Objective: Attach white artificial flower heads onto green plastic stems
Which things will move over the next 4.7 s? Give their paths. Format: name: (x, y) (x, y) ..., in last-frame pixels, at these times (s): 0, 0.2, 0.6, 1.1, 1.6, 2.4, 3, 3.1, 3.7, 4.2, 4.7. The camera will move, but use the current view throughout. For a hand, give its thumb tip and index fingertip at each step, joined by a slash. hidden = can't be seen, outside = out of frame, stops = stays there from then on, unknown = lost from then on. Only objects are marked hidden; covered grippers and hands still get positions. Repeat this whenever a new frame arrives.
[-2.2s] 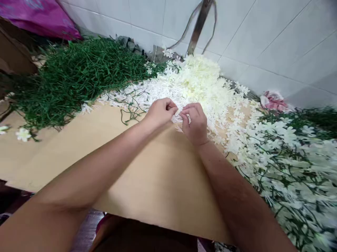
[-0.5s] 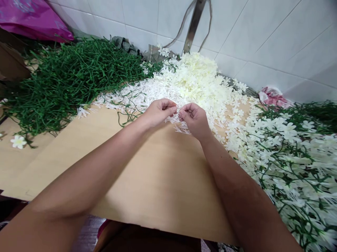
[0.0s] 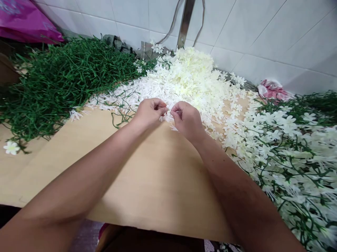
right hand: (174, 112)/(173, 114) (175, 111)/(174, 114) (172, 110)/(172, 116) (171, 108)/(175, 109) (170, 106)/(177, 107) (174, 105)/(178, 109) (168, 109)/(173, 114) (170, 109)/(174, 114) (169, 111)/(174, 106) (170, 109)/(176, 109) (171, 108)/(173, 111)

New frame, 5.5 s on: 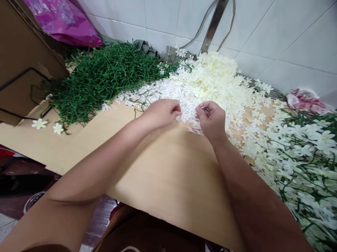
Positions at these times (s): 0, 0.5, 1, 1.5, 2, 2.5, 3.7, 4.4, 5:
white artificial flower head: (200, 110) (195, 113) (197, 111) (189, 117) (187, 120) (182, 121) stops
green plastic stem: hidden hidden (151, 102) (152, 144) (151, 142) (150, 141) (158, 143) stops
green plastic stem: hidden hidden (151, 116) (166, 140) (164, 139) (162, 137) (168, 135) (170, 132) hidden
left hand: (175, 114)/(177, 116) (155, 110)/(155, 111) (158, 78)/(156, 76) (187, 121)/(181, 122) (186, 121)/(181, 122) (185, 122)/(178, 121) (189, 118)/(179, 126) (189, 118)/(176, 125) (187, 120)/(175, 126)
right hand: (195, 108)/(198, 109) (189, 107)/(193, 111) (193, 109)/(197, 111) (187, 117)/(190, 117) (185, 118)/(190, 120) (181, 118)/(186, 120) (185, 117)/(187, 121) (184, 118)/(188, 122) (183, 120)/(187, 122)

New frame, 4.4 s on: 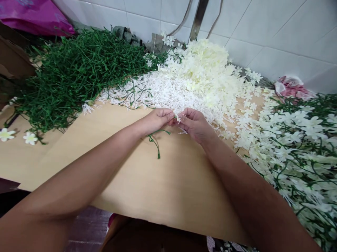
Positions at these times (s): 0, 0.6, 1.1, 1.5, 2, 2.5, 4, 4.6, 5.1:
left hand: (182, 115)/(170, 123) (181, 117)/(168, 124) (177, 115)/(169, 123) (180, 113)/(171, 122) (177, 117)/(173, 123) (174, 117)/(172, 124) (177, 122)/(170, 128) (178, 116)/(171, 123) (178, 112)/(171, 118)
right hand: (177, 116)/(181, 119) (176, 117)/(181, 119) (175, 116)/(179, 119) (177, 114)/(178, 117) (178, 117)/(182, 117) (178, 117)/(182, 116) (173, 123)/(181, 122) (175, 118)/(183, 118) (173, 115)/(182, 116)

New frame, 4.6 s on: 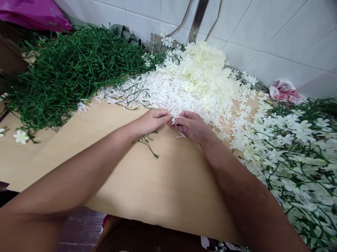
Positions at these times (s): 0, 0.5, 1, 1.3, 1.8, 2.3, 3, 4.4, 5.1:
white artificial flower head: (174, 120) (172, 118) (198, 104) (209, 99) (213, 97) (176, 134) (182, 129) (161, 185) (161, 185)
green plastic stem: (148, 144) (151, 144) (181, 87) (176, 79) (181, 76) (152, 116) (164, 131) (153, 155) (153, 155)
green plastic stem: hidden (159, 136) (169, 124) (168, 125) hidden hidden hidden hidden hidden
left hand: (175, 117)/(168, 124) (175, 113)/(169, 119) (164, 120)/(161, 123) (170, 129)/(170, 119) (135, 86)/(122, 68) (150, 98)/(150, 97) (168, 114)/(171, 118) (188, 88)/(188, 83) (183, 95)/(182, 89)
right hand: (172, 119)/(180, 119) (171, 116)/(179, 117) (194, 98)/(202, 102) (202, 93)/(209, 98) (205, 91)/(211, 95) (182, 129)/(178, 135) (187, 130)/(182, 131) (207, 105)/(209, 105) (197, 102)/(194, 105)

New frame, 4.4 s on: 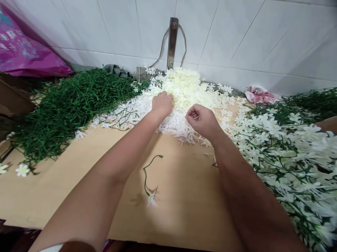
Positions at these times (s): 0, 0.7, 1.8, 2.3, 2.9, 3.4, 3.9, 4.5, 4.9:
white artificial flower head: (152, 200) (152, 200) (152, 200) (152, 200) (152, 200) (152, 200) (152, 200) (151, 157) (168, 168)
green plastic stem: (146, 169) (146, 169) (146, 169) (146, 169) (146, 169) (146, 169) (146, 169) (142, 152) (150, 154)
white artificial flower head: hidden (168, 112) (164, 116) (171, 120) (169, 114) (170, 121) (169, 126) (161, 134) (160, 135)
left hand: (172, 105)/(172, 101) (166, 113)/(164, 108) (165, 115)/(162, 115) (168, 119)/(167, 121) (167, 116)/(165, 112) (172, 117)/(169, 117) (165, 145)/(163, 143) (155, 137)/(156, 136) (157, 137)/(154, 137)
right hand: (187, 118)/(188, 118) (177, 117)/(176, 119) (176, 121)/(176, 123) (171, 120)/(173, 121) (172, 119)/(176, 120) (168, 119)/(174, 117) (165, 125)/(170, 125) (158, 131)/(164, 131) (157, 133)/(162, 134)

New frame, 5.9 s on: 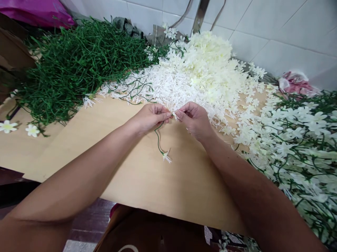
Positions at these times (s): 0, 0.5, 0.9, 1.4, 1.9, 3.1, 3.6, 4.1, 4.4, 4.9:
white artificial flower head: (166, 157) (157, 159) (154, 160) (151, 159) (160, 153) (149, 155) (169, 158) hidden hidden hidden
green plastic stem: (158, 134) (153, 136) (153, 136) (153, 135) (153, 132) (150, 138) (161, 135) hidden hidden hidden
white artificial flower head: (174, 114) (171, 118) (172, 120) (170, 118) (176, 115) (173, 121) (174, 116) hidden hidden hidden
left hand: (177, 116)/(171, 117) (174, 121)/(169, 120) (176, 122)/(169, 121) (180, 121)/(169, 120) (176, 112)/(170, 121) (179, 117)/(172, 126) (183, 110)/(173, 121) (177, 110)/(175, 120) (179, 126)/(177, 132) (174, 100)/(174, 109)
right hand: (173, 111)/(179, 114) (169, 120)/(175, 120) (171, 120)/(177, 121) (169, 114)/(175, 117) (176, 114)/(179, 115) (171, 122)/(177, 120) (172, 118)/(182, 115) (292, 27)/(248, 101) (153, 104)/(153, 101) (172, 101)/(171, 105)

